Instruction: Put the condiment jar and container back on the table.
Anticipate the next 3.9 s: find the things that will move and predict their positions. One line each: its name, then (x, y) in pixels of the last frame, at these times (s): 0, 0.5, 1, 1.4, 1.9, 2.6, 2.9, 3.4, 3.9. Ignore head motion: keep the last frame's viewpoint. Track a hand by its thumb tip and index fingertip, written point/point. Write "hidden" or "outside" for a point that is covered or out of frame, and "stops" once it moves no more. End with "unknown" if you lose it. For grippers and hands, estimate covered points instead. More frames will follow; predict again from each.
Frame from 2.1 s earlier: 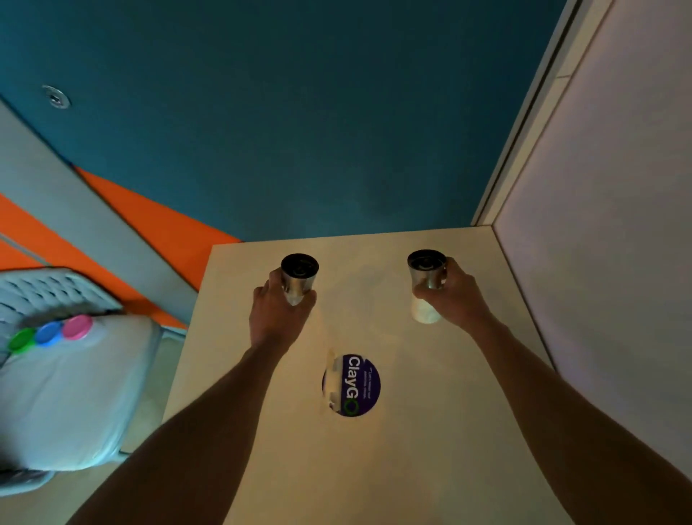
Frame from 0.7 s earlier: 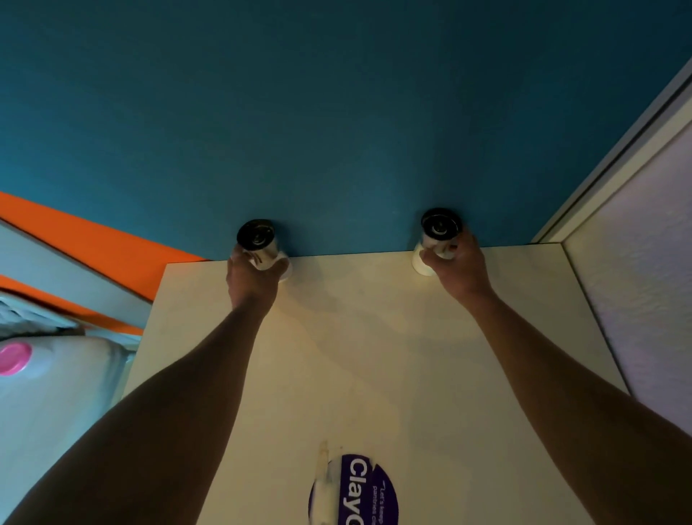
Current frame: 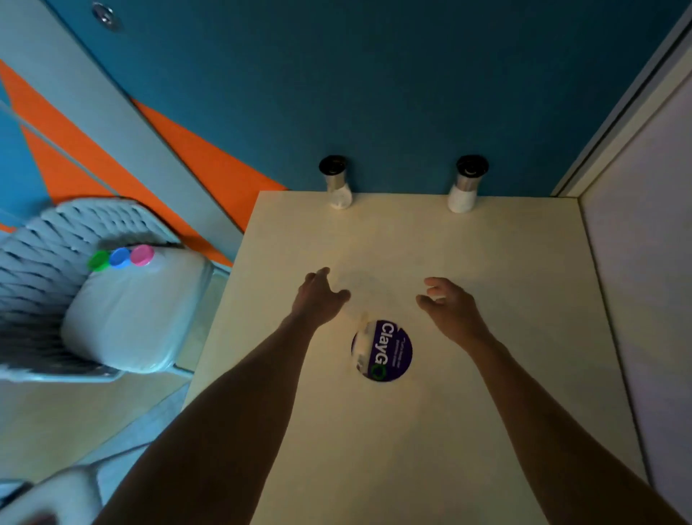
left hand: (348, 292)/(324, 268) (293, 423)/(271, 382) (139, 524)/(119, 482) outside/(55, 501) (61, 439)/(59, 414) (43, 318)/(47, 301) (62, 277)/(61, 263) (99, 262)/(97, 249) (102, 259)/(103, 249)
right hand: (418, 298)/(424, 286) (352, 422)/(360, 384) (212, 500)/(226, 458) (96, 505)/(113, 467) (82, 409)/(104, 387) (76, 307)/(96, 296) (93, 264)/(113, 255) (136, 255)/(154, 245) (143, 252)/(159, 248)

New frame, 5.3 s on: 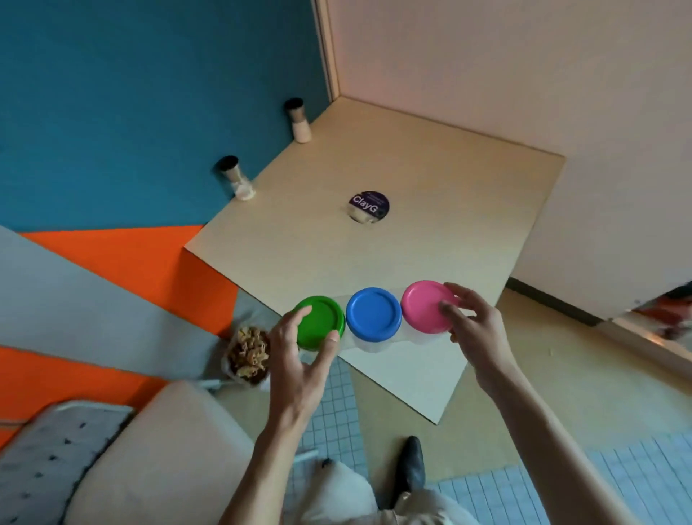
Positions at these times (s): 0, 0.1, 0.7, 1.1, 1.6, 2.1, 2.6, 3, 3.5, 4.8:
condiment container set with green, blue and pink lids: (373, 317) (404, 309) (487, 248) (481, 221) (489, 196) (443, 159) (372, 135) (310, 126) (280, 140) (274, 147)
left hand: (334, 333)/(311, 305) (374, 332)/(343, 292) (450, 262)/(429, 218) (453, 238)/(428, 198) (468, 227)/(439, 192) (435, 189)/(400, 166) (367, 167)/(333, 152) (309, 155)/(275, 142) (277, 165)/(248, 155) (250, 167)/(225, 181)
right hand: (443, 304)/(442, 285) (475, 301)/(475, 284) (527, 276)/(569, 244) (515, 253)/(560, 205) (529, 213)/(541, 163) (478, 166)/(476, 121) (402, 137)/(394, 97) (340, 122)/(328, 94) (303, 124)/(293, 113) (307, 131)/(308, 117)

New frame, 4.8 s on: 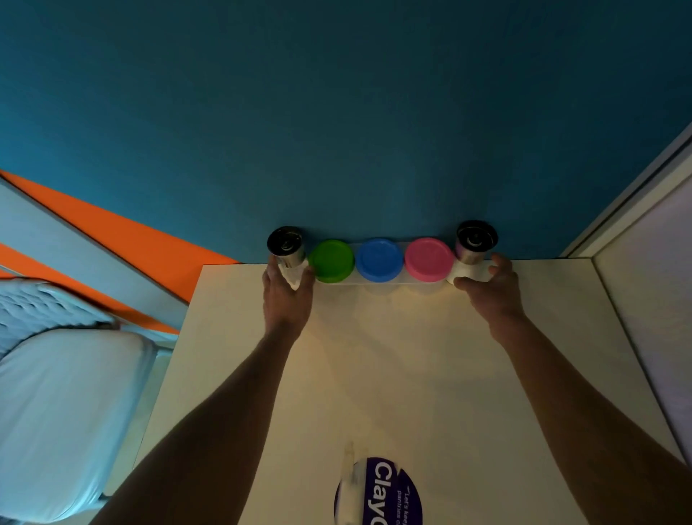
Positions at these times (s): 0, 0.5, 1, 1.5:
right hand: (452, 281)/(485, 257) (454, 286)/(476, 257) (466, 289)/(479, 253) (463, 290)/(479, 254)

